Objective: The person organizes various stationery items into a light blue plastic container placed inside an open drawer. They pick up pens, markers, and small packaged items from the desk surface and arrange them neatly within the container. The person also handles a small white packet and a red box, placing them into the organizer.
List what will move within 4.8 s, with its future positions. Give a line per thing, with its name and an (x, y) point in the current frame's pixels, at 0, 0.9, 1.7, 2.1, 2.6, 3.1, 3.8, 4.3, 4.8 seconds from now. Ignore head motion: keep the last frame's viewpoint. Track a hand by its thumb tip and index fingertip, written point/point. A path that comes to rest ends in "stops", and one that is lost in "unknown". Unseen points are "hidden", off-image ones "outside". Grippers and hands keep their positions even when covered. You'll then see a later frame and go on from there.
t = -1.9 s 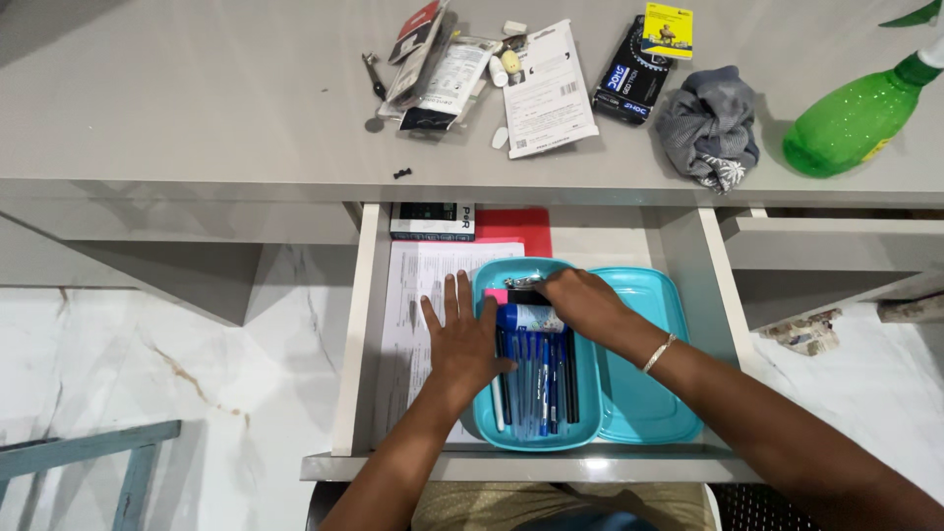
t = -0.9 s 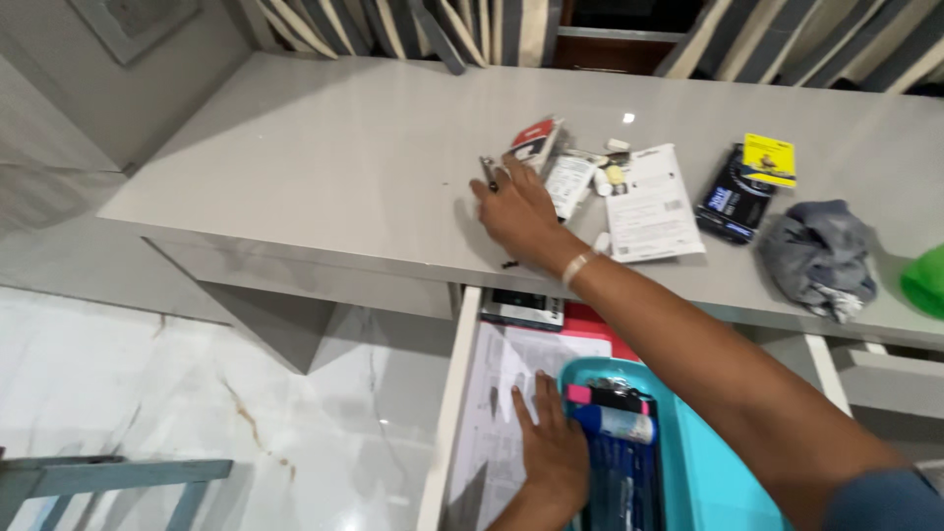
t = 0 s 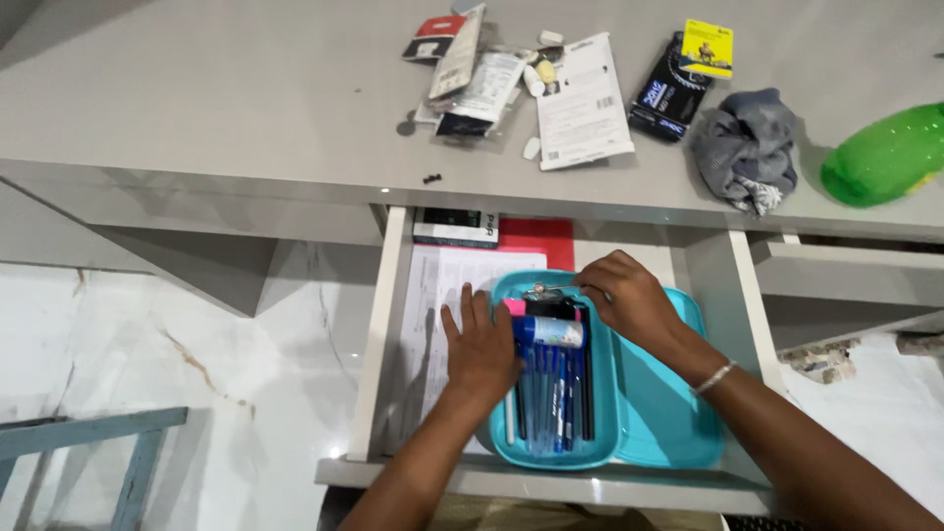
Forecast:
black and red pen blister pack with white back: (581, 102) (581, 102) (581, 102) (581, 102) (581, 102) (606, 120) stops
small dark metal clipper: (558, 291) (548, 295) (543, 304) stops
small white tube: (533, 81) (533, 81) (533, 81) (533, 81) (529, 82) (552, 120) (520, 327) (506, 349) hidden
pale yellow eraser: (546, 71) (546, 71) (546, 71) (546, 71) (548, 82) (550, 95) stops
left hand: (522, 361)/(498, 303) (524, 359)/(515, 302) (532, 364)/(510, 303) (535, 368)/(512, 313) (539, 370)/(514, 320) (536, 366)/(512, 318) (494, 332)/(498, 312) (498, 369)/(501, 318) (499, 373)/(498, 309)
right hand: (582, 288)/(577, 281) (574, 312)/(555, 296) (595, 240)/(586, 223) (552, 131)/(551, 103) (529, 101)/(540, 75) (560, 137)/(565, 110) (519, 340)/(526, 326) (544, 339)/(543, 320) (552, 349)/(544, 326)

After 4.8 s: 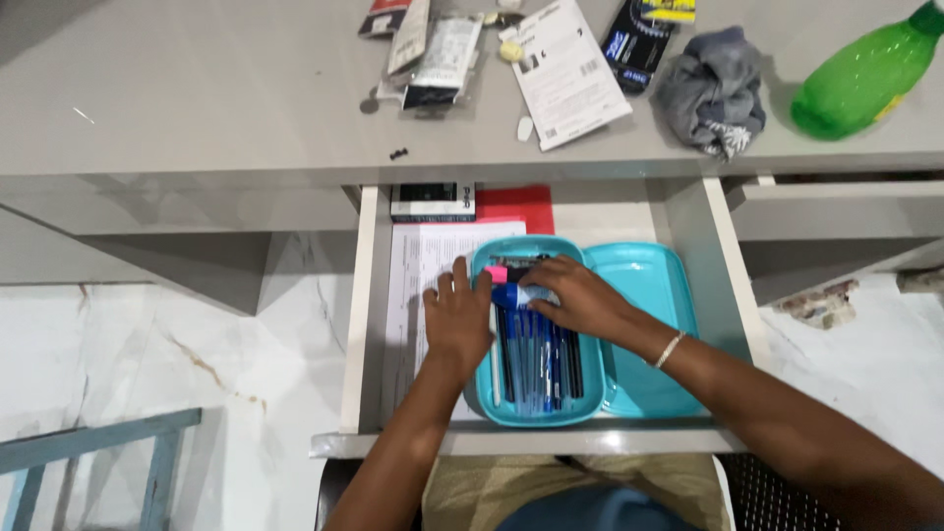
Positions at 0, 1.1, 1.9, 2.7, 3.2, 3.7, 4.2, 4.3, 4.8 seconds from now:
black and red pen blister pack with white back: (566, 74) (566, 74) (566, 74) (566, 74) (556, 81) (608, 65) (672, 77) (633, 101) (452, 226)
black and white pen packet: (443, 62) (447, 51) (410, 88) (441, 87) (453, 95) stops
long white Camlin package: (410, 34) (410, 34) (391, 25) (428, 57) stops
clear zip bag with white cards: hidden hidden hidden (440, 117) (472, 118) stops
small red and black packet: (383, 16) (383, 16) (348, 20) (333, 33) stops
left hand: (485, 338)/(479, 275) (520, 346)/(487, 274) (523, 349)/(492, 285) (520, 348)/(489, 286) (513, 347)/(482, 284) (513, 343)/(485, 286) (519, 329)/(489, 280) (532, 304)/(501, 265) (455, 262)/(437, 237)
right hand: (533, 308)/(524, 287) (445, 102)/(432, 73) (433, 78)/(396, 60) (446, 140)/(415, 119) (576, 114)/(596, 58) (660, 83)/(672, 54) (716, 110)/(723, 95) (679, 141)/(685, 127) (554, 224)/(547, 207)

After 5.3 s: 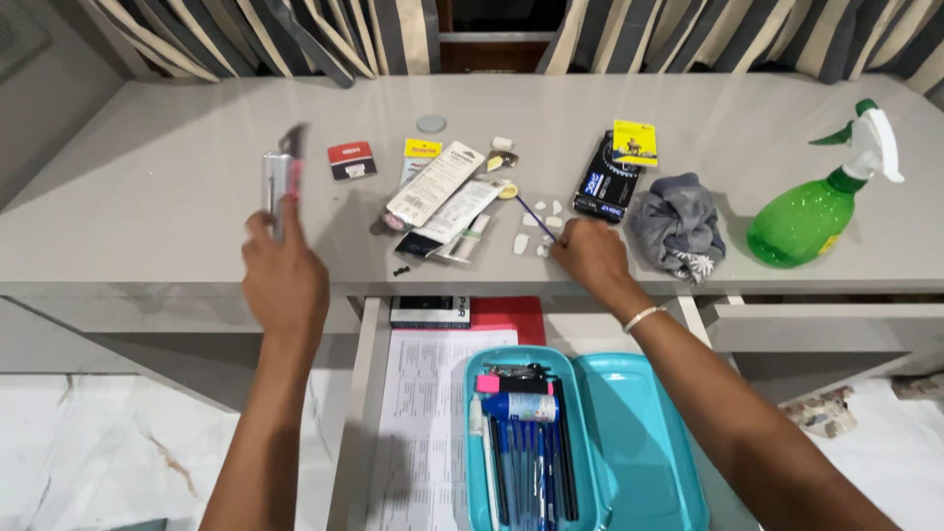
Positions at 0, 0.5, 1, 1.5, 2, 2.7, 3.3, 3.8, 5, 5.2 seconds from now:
black and red pen blister pack with white back: (283, 184) (331, 237) (323, 241) stops
black and white pen packet: (448, 220) (448, 220) (448, 220) (469, 191) (460, 203) (462, 197) (457, 190) (463, 185) (565, 378) (544, 427)
thin blue stick: (535, 217) (597, 422) hidden hidden hidden hidden hidden hidden hidden hidden
pale yellow eraser: (507, 190) (507, 190) (507, 190) (507, 190) (504, 199) (515, 172) stops
left hand: (299, 253)/(287, 199) (393, 251)/(369, 215) (535, 386)/(532, 345) (491, 224)/(478, 189) (463, 227)/(445, 198) (468, 224)/(442, 187) (441, 206)/(440, 200) (441, 161)/(437, 170) (549, 394)/(542, 373) (531, 441)/(513, 389)
right hand: (558, 248)/(566, 247) (604, 442)/(620, 440) (590, 465)/(619, 485) (564, 324)/(576, 322) (497, 211)/(500, 187) (522, 210)/(522, 182) (546, 235)/(546, 224) (549, 228)/(551, 221) (584, 388)/(582, 331) (567, 435)/(572, 362)

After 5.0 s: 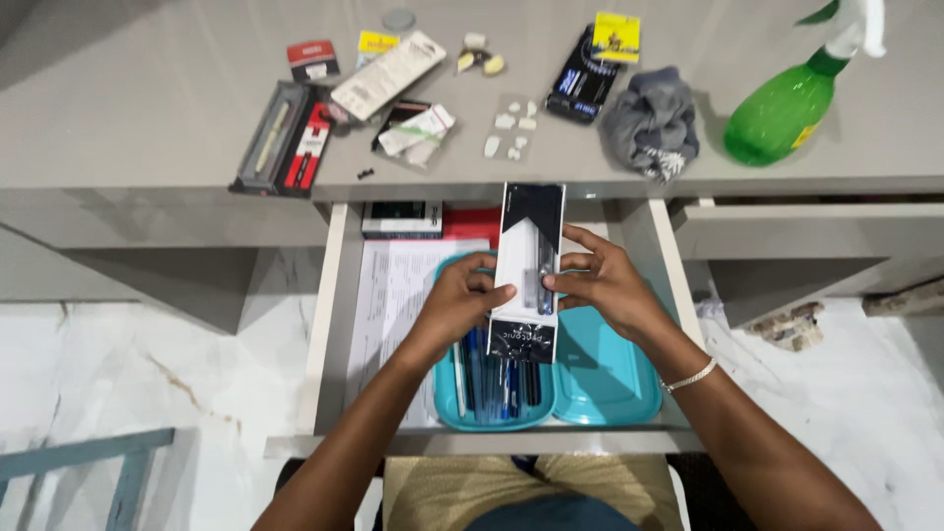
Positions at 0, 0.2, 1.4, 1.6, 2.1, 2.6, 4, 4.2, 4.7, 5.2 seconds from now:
black and white pen packet: (528, 271) (510, 322) (506, 347) (505, 347) (504, 315) (494, 339) (468, 361) (466, 359) (467, 353) (473, 346)
left hand: (513, 289)/(510, 272) (498, 337)/(485, 292) (462, 323)/(466, 287) (466, 320)/(469, 290) (471, 298)/(469, 281) (462, 313)/(466, 295) (484, 317)/(500, 288) (481, 321)/(501, 290) (485, 319)/(500, 286) (473, 320)/(490, 287)
right hand: (549, 283)/(552, 231) (532, 328)/(542, 264) (517, 320)/(504, 277) (516, 308)/(499, 273) (542, 257)/(532, 236) (550, 351)/(537, 334) (482, 413)/(485, 371) (471, 411)/(480, 376) (479, 409)/(478, 379) (487, 412)/(494, 381)

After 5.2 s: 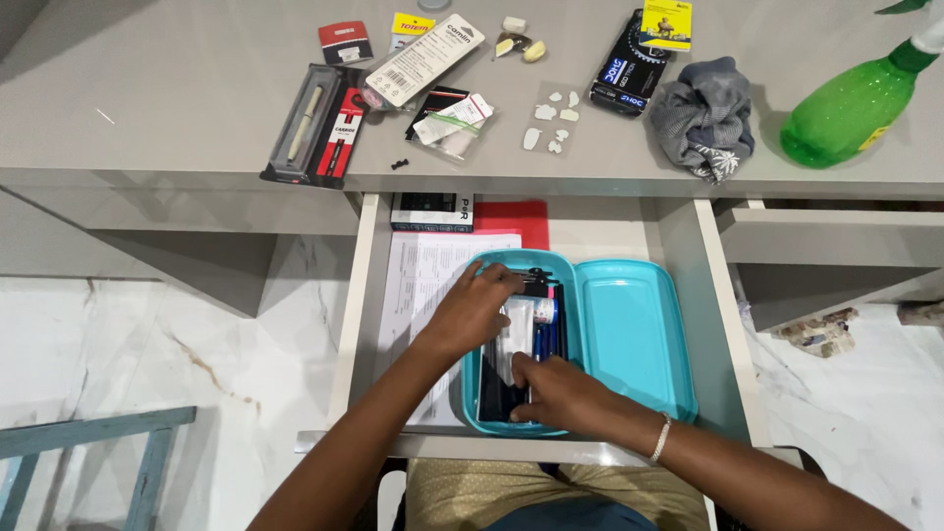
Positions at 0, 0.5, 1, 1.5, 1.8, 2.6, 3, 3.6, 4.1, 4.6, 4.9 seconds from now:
black and white pen packet: (506, 351) (507, 343) (508, 360) (515, 361) (512, 365) stops
clear zip bag with white cards: (451, 122) (451, 122) (461, 121) (466, 129) (449, 113) (533, 296) (532, 309) (507, 327) (513, 325) (521, 314) (521, 316)
left hand: (501, 321)/(519, 287) (497, 323)/(512, 286) (484, 191)/(461, 113) (441, 153)/(448, 128) (429, 123)/(432, 113) (499, 255)/(510, 273) (524, 300)/(524, 286) (475, 320)/(475, 315) (483, 320)/(483, 309) (484, 310)/(421, 278) (506, 316)/(481, 273)
right hand: (514, 416)/(522, 384) (515, 390)/(529, 380) (522, 357)/(541, 358) (525, 350)/(544, 351) (527, 346)/(543, 347) (553, 303)/(549, 239) (548, 312)/(546, 254) (530, 331)/(522, 287) (535, 323)/(527, 299) (544, 312)/(538, 287) (536, 318)/(532, 291)

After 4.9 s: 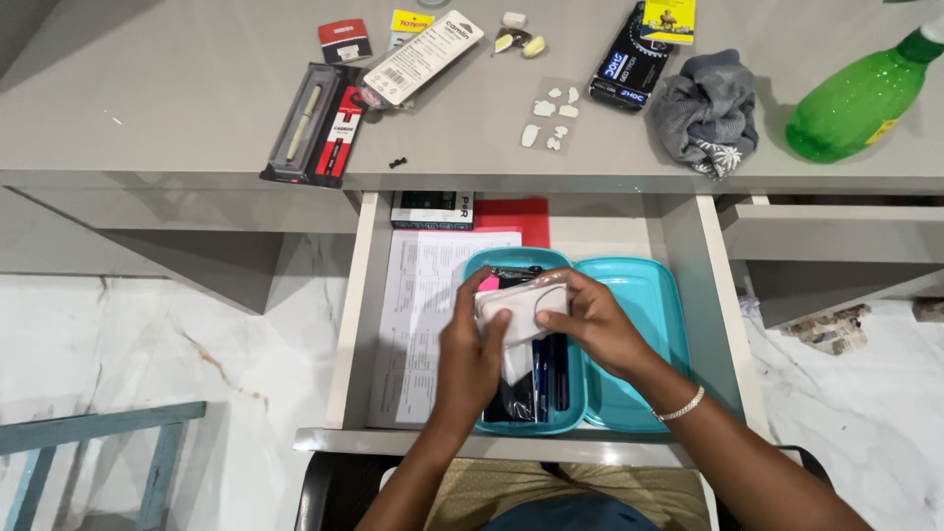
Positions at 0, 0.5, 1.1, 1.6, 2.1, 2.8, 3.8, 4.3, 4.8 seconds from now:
black and white pen packet: (513, 372) (513, 372) (513, 372) (513, 372) (513, 372) (513, 372) (494, 354) (500, 354) (502, 360)
clear zip bag with white cards: (522, 311) (525, 305) (531, 256) (527, 266) (530, 272) (516, 281) (530, 277) stops
left hand: (508, 311)/(484, 269) (472, 285)/(463, 264) (503, 262)/(498, 246) (504, 270)/(503, 247) (488, 281)/(510, 267) (473, 294)/(495, 276) (485, 298)/(502, 287) (493, 312)/(498, 295) (504, 313)/(503, 282)
right hand: (539, 314)/(535, 287) (561, 298)/(554, 272) (547, 262)/(545, 235) (541, 275)/(533, 243) (554, 285)/(545, 273) (543, 306)/(540, 295) (516, 373)/(516, 356) (515, 378)/(517, 364) (512, 361)/(525, 348)

